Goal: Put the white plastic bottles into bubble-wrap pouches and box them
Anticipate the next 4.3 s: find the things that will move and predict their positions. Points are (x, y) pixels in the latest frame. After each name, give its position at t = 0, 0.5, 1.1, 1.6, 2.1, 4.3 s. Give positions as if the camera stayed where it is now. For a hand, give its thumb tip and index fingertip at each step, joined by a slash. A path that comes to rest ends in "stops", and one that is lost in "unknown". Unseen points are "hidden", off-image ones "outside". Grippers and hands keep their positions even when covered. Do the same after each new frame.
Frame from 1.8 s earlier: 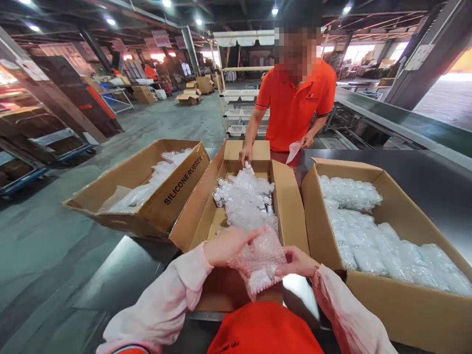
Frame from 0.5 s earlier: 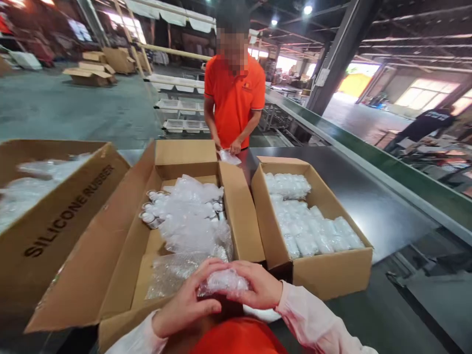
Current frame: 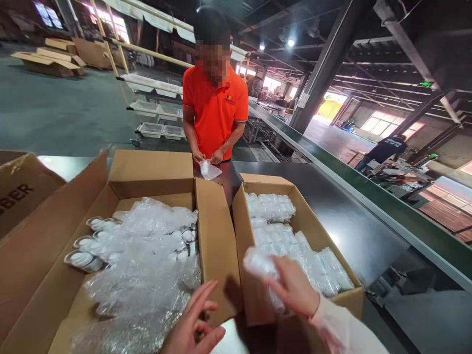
bubble-wrapped white bottle: (261, 266) (293, 233) hidden hidden hidden hidden
bubble-wrap pouch: hidden hidden (183, 283) (213, 244) (198, 288) outside
white plastic bottle: hidden hidden hidden hidden (157, 253) outside
left hand: (218, 323)/(215, 285) (148, 287)/(144, 279) (151, 279)/(159, 270) (151, 264)/(158, 262) (164, 257)/(164, 256) unknown
right hand: (265, 276)/(266, 257) (287, 219)/(293, 226) (185, 271)/(188, 265) (221, 244)/(225, 246) (192, 306)/(196, 318) outside

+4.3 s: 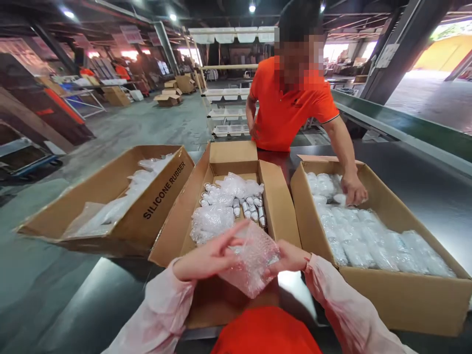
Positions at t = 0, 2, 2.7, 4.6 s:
bubble-wrap pouch: (249, 258) (371, 217) hidden hidden
white plastic bottle: (254, 264) (372, 217) hidden hidden
bubble-wrap pouch: hidden (255, 233) (244, 237) (283, 224)
right hand: (267, 272)/(265, 267) (373, 209)/(376, 211) (257, 240)/(254, 229) (275, 248)/(266, 240)

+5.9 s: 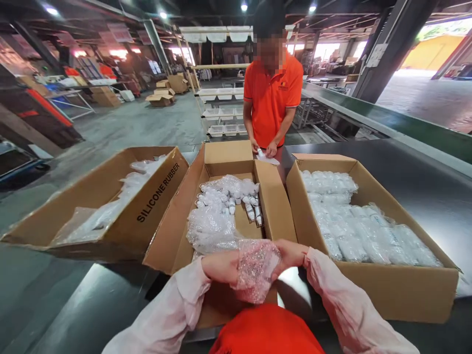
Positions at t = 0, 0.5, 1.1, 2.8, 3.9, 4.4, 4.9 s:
bubble-wrap pouch: (256, 267) (261, 239) (265, 256) hidden hidden hidden hidden
white plastic bottle: (260, 262) (266, 260) (267, 255) hidden hidden hidden hidden
bubble-wrap pouch: hidden hidden hidden (233, 242) (283, 220) (278, 228) (281, 233)
white plastic bottle: hidden hidden hidden (249, 208) (249, 208) (260, 222) (276, 241)
left hand: (254, 289)/(274, 258) (257, 257)/(259, 250) (256, 258)/(259, 255) (242, 243)/(245, 231) (252, 210)/(249, 213) unknown
right hand: (276, 285)/(259, 261) (271, 274)/(264, 256) (279, 261)/(281, 253) (308, 210)/(308, 202) (289, 208)/(289, 216) (275, 230)/(273, 235) (286, 229)/(279, 237)

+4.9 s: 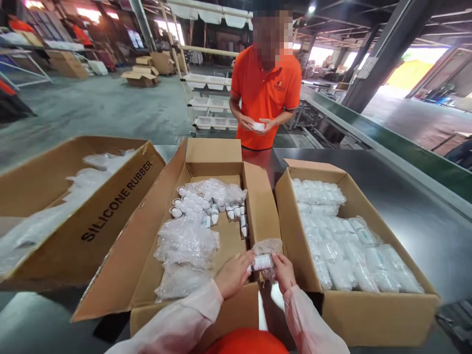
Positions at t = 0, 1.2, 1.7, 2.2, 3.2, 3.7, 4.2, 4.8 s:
bubble-wrap pouch: (267, 252) (250, 258) (230, 301) (245, 260) (248, 287) (285, 248) hidden hidden
white plastic bottle: (261, 263) (241, 265) (235, 303) (253, 287) (250, 288) (286, 246) hidden hidden
right hand: (273, 249)/(265, 255) (233, 297)/(228, 287) (240, 309)/(235, 256) (259, 292)/(255, 278) (262, 299)/(262, 279) (294, 261)/(291, 238) unknown

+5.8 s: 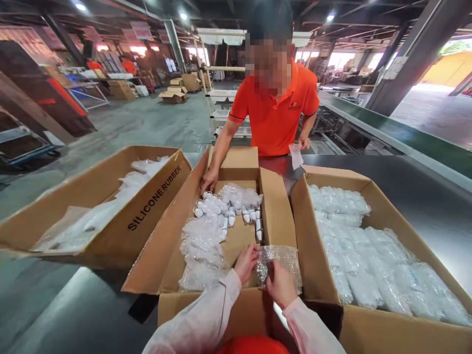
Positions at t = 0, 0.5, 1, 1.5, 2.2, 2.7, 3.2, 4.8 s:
bubble-wrap pouch: (279, 265) (282, 262) (287, 267) (295, 262) (287, 258) (282, 270) (272, 307) (280, 281)
white plastic bottle: (259, 230) (256, 231) (278, 279) (287, 268) (282, 257) (279, 268) (270, 301) (281, 281)
left hand: (256, 239)/(259, 248) (261, 228)/(261, 231) (269, 297)/(281, 279) (284, 271)/(290, 275) (288, 275)/(288, 263) (282, 269)/(275, 267) (278, 333)/(279, 297) (278, 274)/(277, 272)
right hand: (272, 276)/(268, 263) (276, 278)/(275, 275) (288, 274)/(284, 276) (306, 290)/(296, 282) (286, 296)/(276, 288) (265, 300)/(256, 300) (273, 302)/(264, 258) (284, 292)/(287, 265)

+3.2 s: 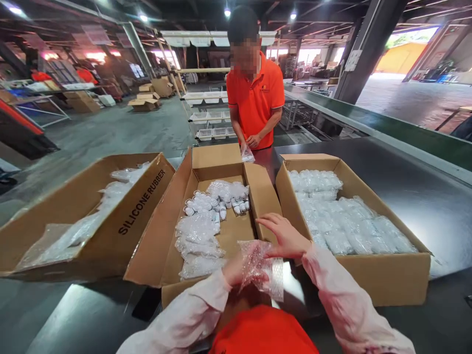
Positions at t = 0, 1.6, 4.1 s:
bubble-wrap pouch: (263, 267) (269, 248) hidden
white plastic bottle: (261, 264) (278, 232) hidden
left hand: (269, 285)/(268, 260) (265, 242)/(266, 244) (206, 219)/(212, 222)
right hand: (263, 263)/(252, 232) (272, 255)/(273, 236) (250, 232)/(246, 230)

